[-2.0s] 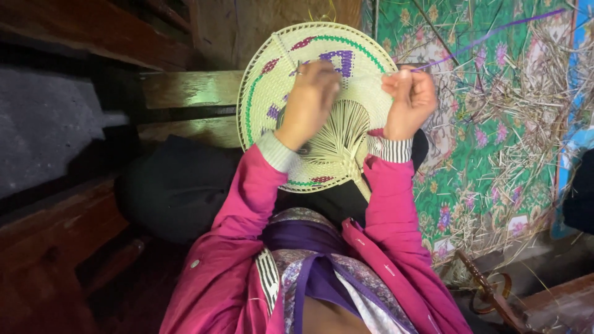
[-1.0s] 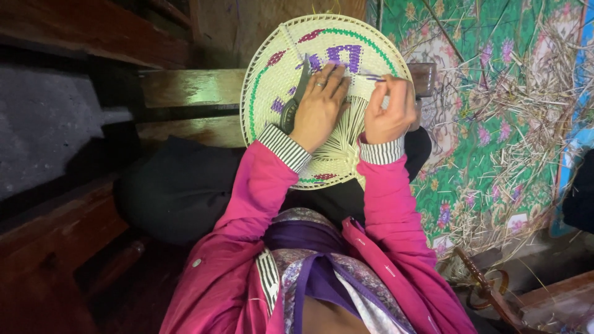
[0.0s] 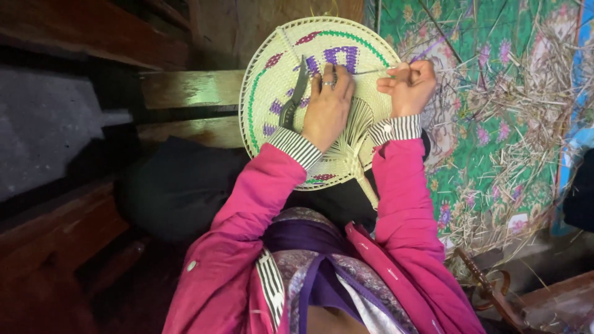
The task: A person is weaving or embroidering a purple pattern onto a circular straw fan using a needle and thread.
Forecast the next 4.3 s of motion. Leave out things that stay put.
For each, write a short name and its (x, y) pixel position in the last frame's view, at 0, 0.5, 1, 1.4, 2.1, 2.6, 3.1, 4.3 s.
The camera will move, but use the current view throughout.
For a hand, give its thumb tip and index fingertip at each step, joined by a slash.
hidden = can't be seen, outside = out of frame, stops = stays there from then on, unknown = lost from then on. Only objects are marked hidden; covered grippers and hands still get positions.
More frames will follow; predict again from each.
purple thread strip: (422, 53) (409, 46) (400, 55) (395, 62) (409, 59) (422, 58) (407, 56) (391, 57)
left hand: (345, 95)/(346, 71) (336, 96)/(339, 70) (330, 91)/(340, 67) stops
right hand: (402, 70)/(411, 66) (396, 68)/(396, 74) (399, 72)/(398, 75) (394, 73)/(397, 74) (389, 78)/(400, 72) (415, 76)/(416, 76) (404, 70)/(401, 72) (397, 70)/(400, 71)

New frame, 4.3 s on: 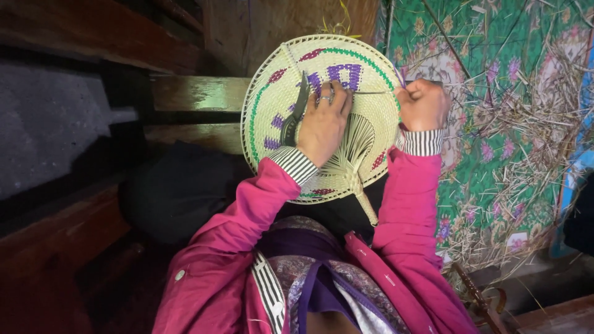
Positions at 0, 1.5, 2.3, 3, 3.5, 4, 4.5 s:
purple thread strip: (400, 77) (393, 84) (390, 90) (405, 87) (400, 86) (404, 80) (405, 80)
left hand: (337, 111)/(346, 88) (336, 117)/(347, 95) (335, 118)/(347, 94) (335, 114)/(345, 93) (336, 116)/(346, 96) (335, 117)/(346, 100) (336, 115)/(343, 103)
right hand: (405, 91)/(408, 92) (396, 91)/(395, 95) (392, 94)/(394, 99) (400, 103)/(409, 102) (403, 101)/(406, 97) (409, 95)/(411, 91) (385, 97)/(385, 106)

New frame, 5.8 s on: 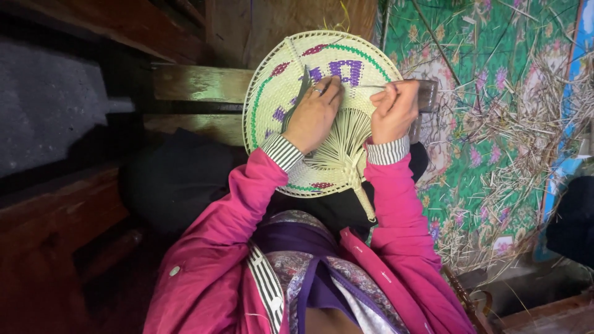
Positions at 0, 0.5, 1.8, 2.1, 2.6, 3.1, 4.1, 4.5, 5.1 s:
curved knife with black handle: (297, 100) (297, 100) (297, 100) (297, 100) (297, 100) (299, 136) (372, 122) (379, 129) (383, 123)
long metal needle: (368, 86) (366, 88) (347, 79) (291, 81) (271, 67) hidden hidden hidden hidden
purple thread strip: hidden hidden (376, 75) (339, 81) (370, 81) (370, 81) (362, 87) (365, 93) (358, 91)
left hand: (330, 106)/(342, 88) (331, 106)/(344, 87) (317, 81)/(323, 74) (276, 79)/(274, 79) (309, 78)/(313, 50) (332, 78)/(328, 69) (339, 76)/(328, 66) (340, 89)/(338, 85) (339, 90)/(333, 88)
right hand: (394, 81)/(389, 87) (401, 86)/(397, 89) (371, 77)/(375, 78) (375, 80)/(375, 79) (374, 100)/(397, 90) (299, 149)/(306, 125) (367, 139)/(371, 133) (378, 151)/(385, 123) (382, 136)/(385, 115)

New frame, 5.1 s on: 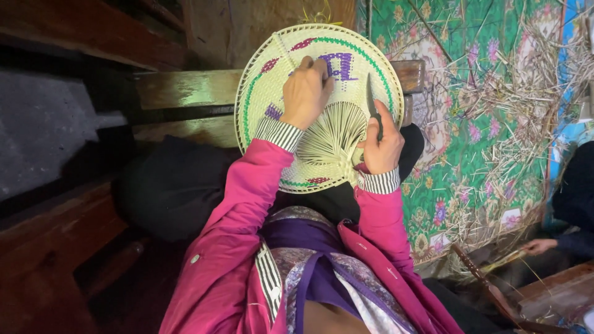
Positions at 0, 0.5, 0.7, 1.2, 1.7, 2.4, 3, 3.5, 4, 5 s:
curved knife with black handle: (373, 111) (371, 112) (369, 112) (358, 111) (342, 102) (315, 89) (292, 78) stops
long metal needle: hidden hidden hidden hidden hidden (311, 95) (334, 91) (344, 91) (344, 95) (367, 77)
purple thread strip: (346, 80) (332, 79) (331, 80) (328, 80) (329, 80) (346, 37) (378, 67) (374, 87) (373, 45) (411, 94)
left hand: (327, 80)/(320, 79) (320, 82)/(317, 76) (319, 82)/(317, 73) (317, 82)/(316, 73) (318, 81)/(317, 71) (324, 72)/(300, 29) (337, 85)/(342, 52) (344, 98)/(359, 73) (340, 83)/(354, 58) (333, 94)/(330, 78)
right hand: (374, 124)/(376, 103) (373, 126)/(373, 104) (372, 126)/(372, 104) (367, 126)/(368, 104) (354, 117)/(352, 97) (338, 124)/(346, 90) (352, 99)/(358, 80) (436, 72)/(443, 69) (338, 100)/(340, 86) (393, 75)/(393, 77)

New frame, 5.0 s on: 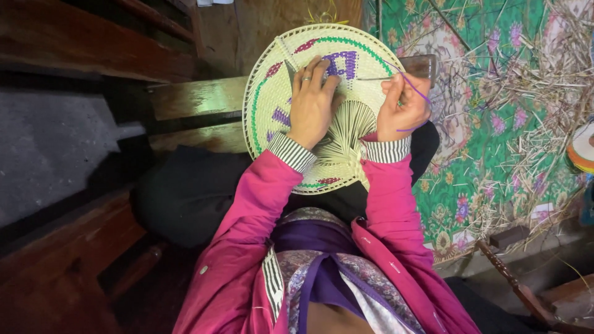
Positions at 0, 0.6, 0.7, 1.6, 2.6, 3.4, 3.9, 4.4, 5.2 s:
purple thread strip: (420, 94) (425, 83) (433, 80) (404, 87) (398, 121) (411, 72) (422, 55) (412, 65) (414, 62)
left hand: (340, 97)/(336, 81) (339, 98)/(340, 83) (339, 98)/(344, 80) (333, 100)/(342, 80) (326, 103)/(335, 85) (329, 100)/(334, 81) (318, 100)/(336, 76) stops
right hand: (400, 75)/(400, 77) (401, 69)/(405, 69) (405, 74)/(411, 72) (396, 83)/(401, 87) (390, 64)/(392, 71) (392, 77)/(397, 85) (393, 78)/(401, 78) (388, 74)/(395, 81) (385, 65)/(394, 86)

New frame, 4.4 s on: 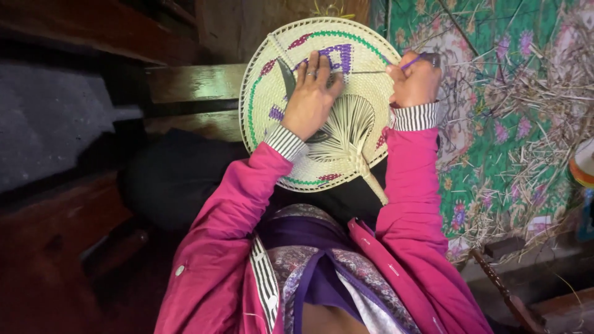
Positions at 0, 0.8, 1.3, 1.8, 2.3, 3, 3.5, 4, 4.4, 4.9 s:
curved knife with black handle: (290, 87) (290, 87) (290, 87) (290, 87) (318, 128) (355, 147) (393, 112) (383, 100) (377, 104) (372, 105)
long metal needle: (369, 71) (368, 66) (345, 72) (284, 85) hidden hidden hidden hidden hidden hidden
purple thread strip: (416, 60) (419, 57) (387, 65) (340, 72) (375, 62) (341, 70) (347, 68) (349, 68) (345, 71) (338, 73)
left hand: (327, 93)/(336, 74) (324, 93)/(333, 73) (332, 80)/(333, 68) (279, 83)/(274, 75) (324, 79)/(319, 67) (300, 75)/(301, 69) (336, 78)/(320, 70) (330, 77)/(321, 74) (322, 76)/(317, 75) (322, 79)/(316, 75)
right hand: (392, 69)/(398, 76) (390, 59)/(398, 80) (369, 65)/(375, 67) (367, 63)/(379, 57) (302, 140)/(316, 120) (363, 158)/(357, 137) (393, 118)/(403, 109) (377, 108)/(382, 88) (370, 111)/(375, 92) (367, 112)/(370, 94)

